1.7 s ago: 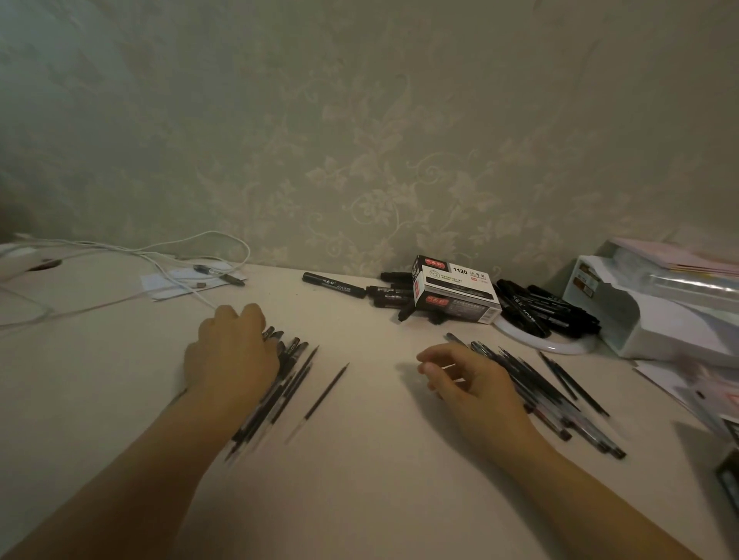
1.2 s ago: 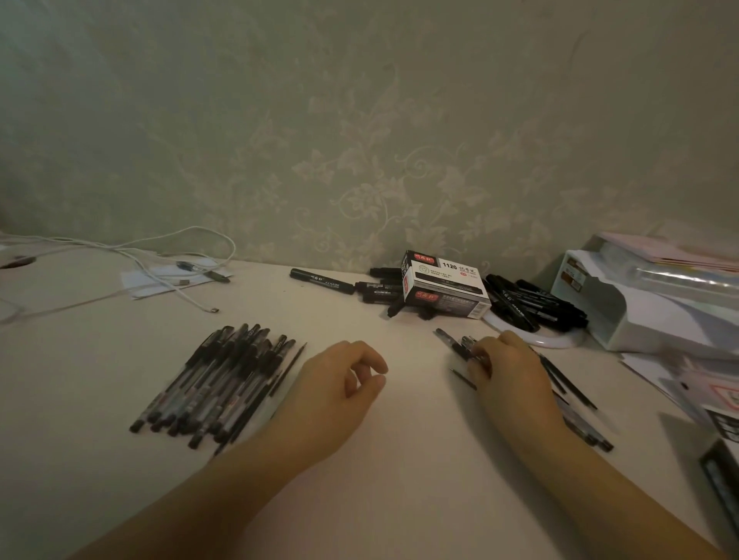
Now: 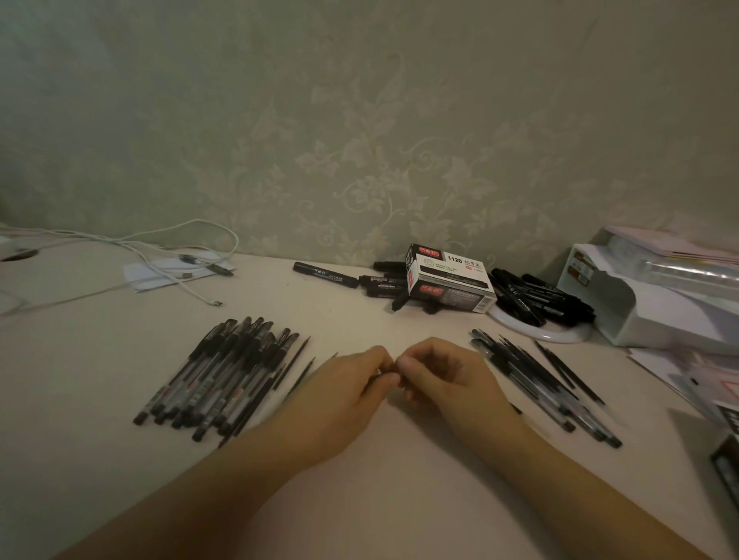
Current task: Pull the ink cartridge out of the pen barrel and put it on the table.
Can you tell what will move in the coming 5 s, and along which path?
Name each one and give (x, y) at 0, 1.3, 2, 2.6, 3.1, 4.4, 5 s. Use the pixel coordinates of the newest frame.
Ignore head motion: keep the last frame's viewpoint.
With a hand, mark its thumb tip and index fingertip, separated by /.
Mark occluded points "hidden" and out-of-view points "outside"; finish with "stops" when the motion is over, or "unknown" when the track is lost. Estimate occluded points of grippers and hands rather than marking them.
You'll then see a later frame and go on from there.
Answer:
clear pen barrel with black grip: (385, 369) (341, 348) (386, 366) (379, 369) (383, 368) (383, 361) (392, 348)
small metal pen tip cone: hidden (356, 340) (400, 364) (410, 361) (400, 366) hidden (410, 381)
thin black ink cartridge: hidden hidden hidden hidden hidden (410, 353) (419, 333)
left hand: (400, 373)/(397, 390) (355, 344)/(344, 346) (400, 366)/(399, 376) (398, 371)/(387, 369) (395, 368)/(388, 376) (388, 357)/(410, 346) (390, 350)/(416, 323)
right hand: (397, 363)/(393, 371) (413, 365)/(412, 356) (405, 358)/(405, 386) (397, 367)/(397, 350) (403, 359)/(399, 358) (408, 381)/(391, 377) (403, 347)/(394, 342)

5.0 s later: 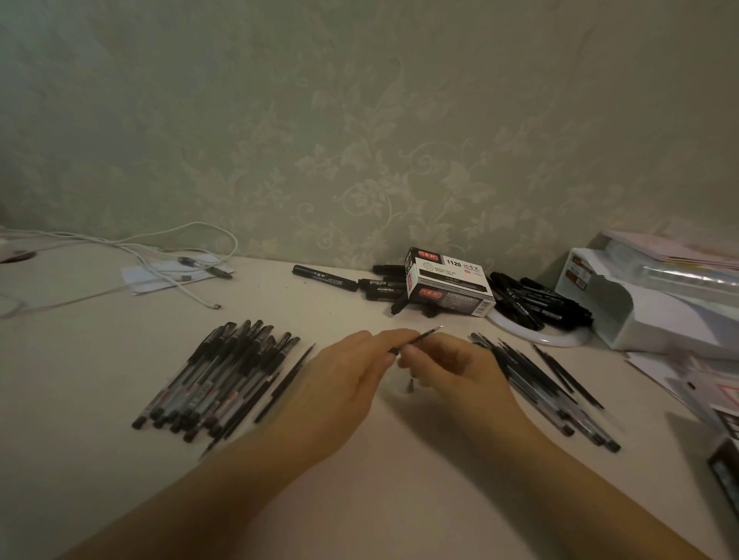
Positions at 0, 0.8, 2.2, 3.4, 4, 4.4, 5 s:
clear pen barrel with black grip: (391, 352) (345, 337) (359, 349) (375, 371) (368, 365) (354, 368) (364, 383)
small metal pen tip cone: (410, 386) (410, 386) (410, 386) (410, 386) (410, 386) (407, 379) (402, 369)
thin black ink cartridge: (419, 337) (463, 342) (491, 374) stops
thin black ink cartridge: hidden hidden (385, 366) (438, 336) (399, 347) (389, 351) (394, 369)
left hand: (390, 355)/(416, 328) (356, 332)/(359, 327) (389, 346)/(391, 358) (402, 359)/(415, 357) (392, 352)/(405, 346) (378, 354)/(391, 349) (393, 369)/(399, 362)
right hand: (403, 351)/(394, 346) (478, 345)/(471, 352) (376, 380)/(372, 385) (425, 337)/(419, 339) (418, 344)/(420, 330) (408, 378)/(406, 375) (403, 371)/(398, 360)

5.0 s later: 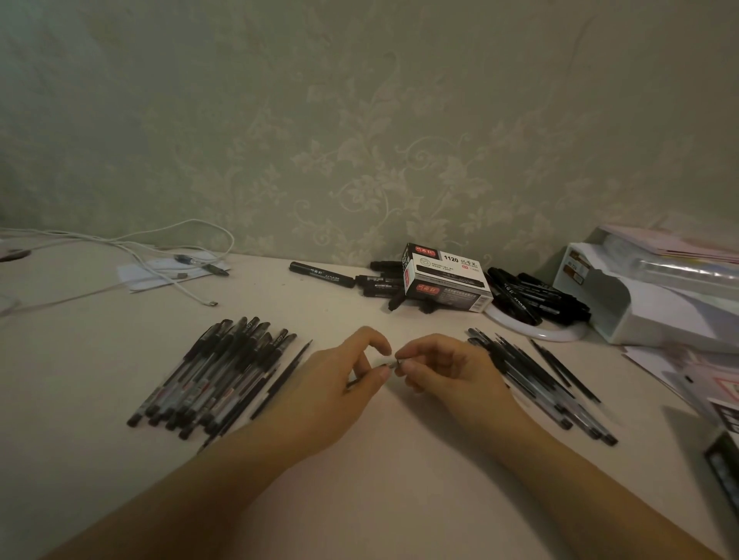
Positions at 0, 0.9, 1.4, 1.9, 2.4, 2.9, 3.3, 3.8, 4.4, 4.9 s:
clear pen barrel with black grip: (360, 379) (368, 379) (369, 377) (366, 371) (354, 366) (355, 369) (355, 370) (363, 376) (362, 361) hidden
clear pen cap with black clip: hidden hidden hidden hidden (418, 367) (418, 368) (412, 362) (407, 374) (396, 354) hidden
left hand: (390, 365)/(395, 358) (392, 379)/(402, 370) (393, 374)/(402, 365) (389, 372)/(397, 366) (372, 361)/(377, 356) (372, 364)/(382, 360) (375, 364)/(382, 359) (381, 374)/(379, 376) (381, 356)/(378, 354) (223, 319)/(222, 323)
right hand: (400, 367)/(394, 355) (398, 363)/(396, 372) (403, 347)/(408, 390) (398, 353)/(416, 390) (405, 368)/(402, 350) (420, 372)/(407, 347) (416, 364)/(400, 363) (399, 374)/(389, 370) (392, 364)/(385, 337) (404, 358)/(396, 340)

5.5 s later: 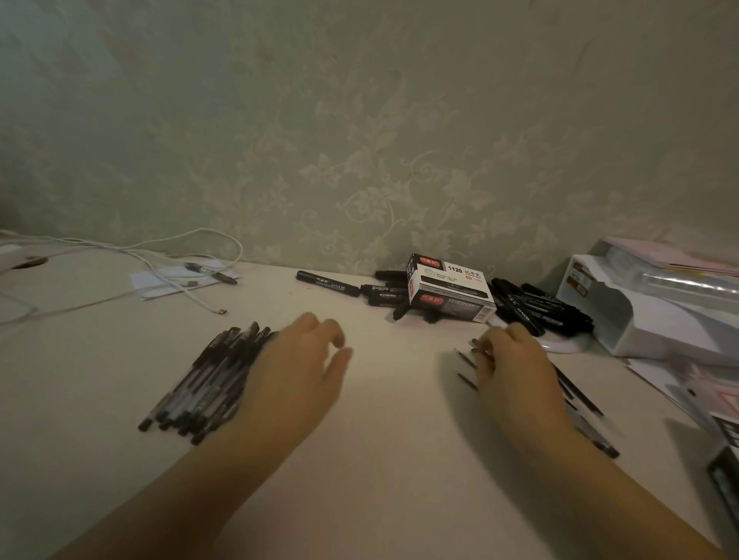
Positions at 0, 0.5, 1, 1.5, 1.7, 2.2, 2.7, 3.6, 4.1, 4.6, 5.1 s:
clear pen barrel with black grip: hidden (496, 361) (399, 410) (390, 379) (373, 385) (369, 378) (371, 372) (389, 377) (380, 377) (377, 379) (386, 373)
clear pen barrel with black grip: hidden (496, 361) (399, 410) (390, 379) (373, 385) (369, 378) (371, 372) (389, 377) (380, 377) (377, 379) (386, 373)
clear pen cap with black clip: hidden (481, 349) (393, 333) (413, 363) (408, 369) (407, 366) (407, 379) hidden hidden hidden (414, 379)
small metal pen tip cone: hidden hidden hidden hidden hidden (394, 367) (389, 363) (393, 369) (395, 372) (397, 376) (410, 364)
left hand: (351, 340)/(347, 338) (375, 372)/(373, 378) (402, 358)/(407, 358) (391, 382)/(402, 374) (393, 377)/(399, 384) (401, 369)/(408, 367) (380, 371)/(376, 366) (395, 375)/(401, 390) (401, 378)/(392, 387) (395, 379)/(394, 390) (384, 368)/(391, 383)
right hand: (479, 350)/(477, 345) (497, 368)/(495, 362) (393, 357)/(390, 358) (401, 369)/(404, 361) (397, 369)/(398, 372) (402, 367)/(404, 369) (406, 380)/(416, 381) (399, 369)/(395, 386) (400, 372)/(394, 369) (398, 375)/(397, 378) (409, 367)/(407, 363)

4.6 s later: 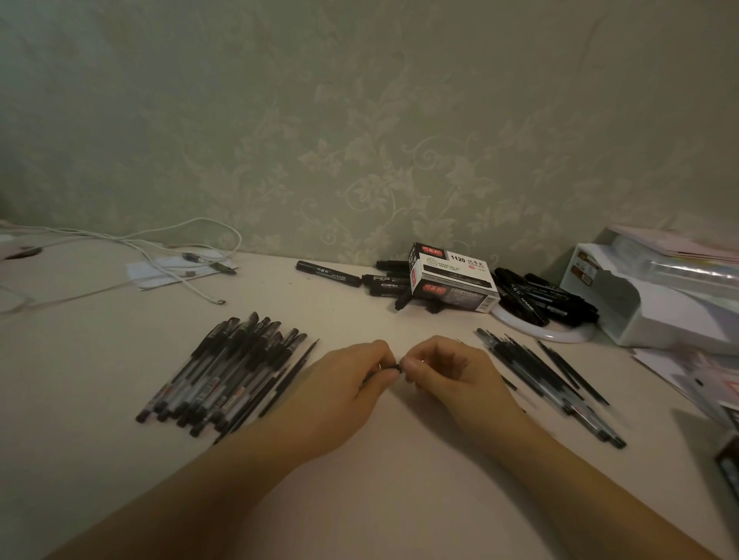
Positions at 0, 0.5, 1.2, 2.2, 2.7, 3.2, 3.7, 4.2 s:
clear pen barrel with black grip: (380, 369) (389, 363) (385, 358) (367, 346) (307, 340) (324, 331) (362, 348) (385, 351)
clear pen barrel with black grip: (380, 369) (389, 363) (385, 358) (367, 346) (307, 340) (324, 331) (362, 348) (385, 351)
small metal pen tip cone: (401, 366) (413, 354) hidden (405, 386) stops
thin black ink cartridge: hidden (401, 358) (400, 351) (467, 352) (480, 358) (487, 363) (498, 370) (498, 370)
thin black ink cartridge: (286, 383) (286, 383) (286, 383) hidden hidden hidden (413, 350) (451, 328)
left hand: (398, 369)/(397, 380) (386, 358)/(394, 373) (383, 354)/(408, 345) (370, 341)/(381, 334) (311, 342)/(296, 342) (336, 334)/(320, 353) (389, 334)/(398, 342) (401, 350)/(416, 353)
right hand: (401, 365)/(400, 368) (412, 357)/(410, 353) (393, 375)/(392, 367) (468, 351)/(462, 351) (459, 342)/(456, 333) (439, 335)/(429, 330) (410, 336)/(393, 349) (466, 316)/(450, 318)

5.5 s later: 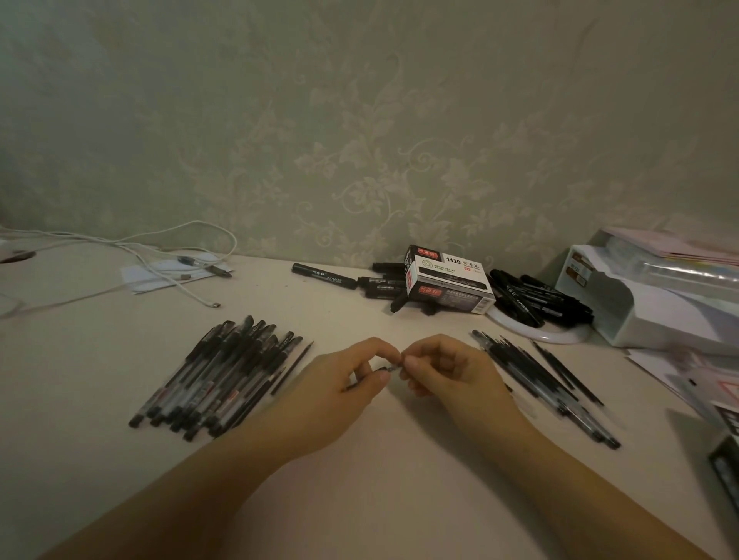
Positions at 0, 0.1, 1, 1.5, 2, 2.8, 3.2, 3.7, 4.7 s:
clear pen barrel with black grip: (365, 379) (365, 379) (371, 376) (369, 374) (356, 363) (363, 373) (375, 371) (377, 369) hidden
clear pen barrel with black grip: (365, 379) (365, 379) (371, 376) (369, 374) (356, 363) (363, 373) (375, 371) (377, 369) hidden
small metal pen tip cone: (402, 363) (401, 366) (400, 369) (398, 367) (388, 352) hidden hidden hidden hidden
left hand: (391, 369)/(407, 362) (391, 372)/(404, 366) (393, 373)/(400, 368) (392, 372)/(401, 367) (373, 354)/(381, 350) (384, 373)/(379, 362) (389, 370)/(382, 372) (390, 367)/(381, 370) (271, 335)/(262, 332)
right hand: (404, 364)/(398, 360) (403, 366)/(398, 361) (400, 354)/(404, 386) (397, 358)/(405, 386) (409, 359)/(410, 340) (400, 372)/(390, 365) (401, 370)/(392, 368) (401, 366)/(389, 368) (411, 354)/(400, 354)

